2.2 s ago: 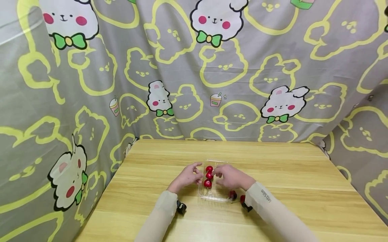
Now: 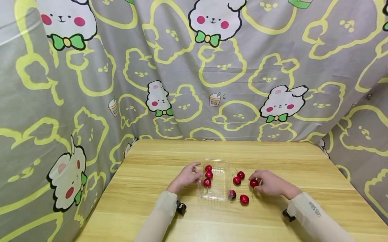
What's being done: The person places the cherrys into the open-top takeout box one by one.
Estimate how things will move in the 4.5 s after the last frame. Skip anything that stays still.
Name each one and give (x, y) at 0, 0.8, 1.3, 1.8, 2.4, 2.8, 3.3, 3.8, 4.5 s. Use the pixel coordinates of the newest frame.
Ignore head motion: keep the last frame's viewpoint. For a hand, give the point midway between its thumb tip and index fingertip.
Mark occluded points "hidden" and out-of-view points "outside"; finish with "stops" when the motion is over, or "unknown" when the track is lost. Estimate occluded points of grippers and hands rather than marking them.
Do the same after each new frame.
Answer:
red cherry: (254, 182) (247, 169) (239, 168) (229, 172) (216, 184) (213, 188) (210, 189) stops
right hand: (253, 186) (246, 172) (238, 171) (228, 175) (215, 186) (212, 191) (209, 192) stops

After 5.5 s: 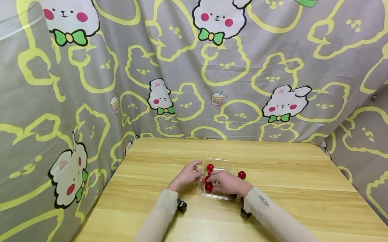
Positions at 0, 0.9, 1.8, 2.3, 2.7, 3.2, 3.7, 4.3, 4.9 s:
red cherry: (245, 200) (245, 200) (246, 199) (245, 197) (245, 192) (247, 185) (244, 181) (238, 173) (226, 170)
right hand: (209, 188) (234, 180) (246, 201) (244, 202) (244, 196) (245, 189) (242, 184) (235, 176) (225, 172)

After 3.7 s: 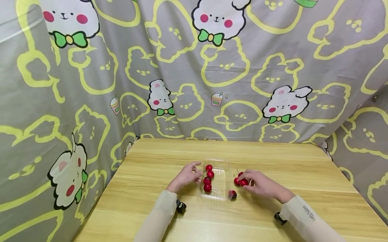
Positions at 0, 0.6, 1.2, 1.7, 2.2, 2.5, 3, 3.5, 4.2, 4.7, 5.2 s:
red cherry: (244, 182) (238, 174) (225, 171) (220, 170) (218, 171) (218, 171) stops
right hand: (241, 185) (235, 177) (225, 173) (219, 172) (216, 173) (216, 173) (216, 173) (217, 173) (216, 173) stops

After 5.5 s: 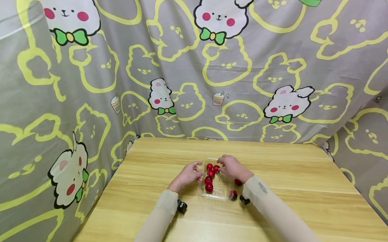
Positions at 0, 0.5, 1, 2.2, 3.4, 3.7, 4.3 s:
red cherry: hidden (243, 176) (243, 176) (248, 168) (236, 165) (232, 165) (224, 166)
right hand: (219, 168) (231, 165) (241, 172) (246, 170) (235, 166) (230, 167) (224, 170)

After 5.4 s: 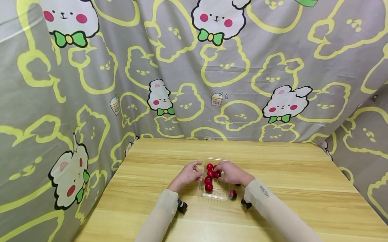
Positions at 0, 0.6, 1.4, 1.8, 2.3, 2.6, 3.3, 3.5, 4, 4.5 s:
red cherry: (238, 181) (238, 181) (238, 181) (238, 181) (238, 181) (238, 181) (238, 181) (238, 180) (240, 178) (242, 171)
right hand: (217, 177) (216, 177) (216, 177) (217, 177) (222, 172) (229, 170) (238, 181) (237, 182) (240, 181) (242, 175)

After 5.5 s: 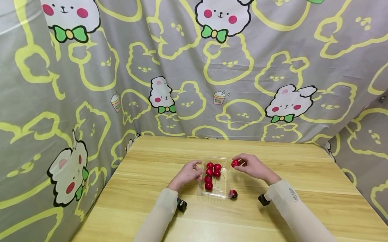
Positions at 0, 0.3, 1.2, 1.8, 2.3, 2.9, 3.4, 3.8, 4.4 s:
red cherry: (235, 163) (232, 165) (223, 169) (218, 178) (217, 181) stops
right hand: (234, 165) (230, 168) (223, 171) (218, 180) (217, 183) stops

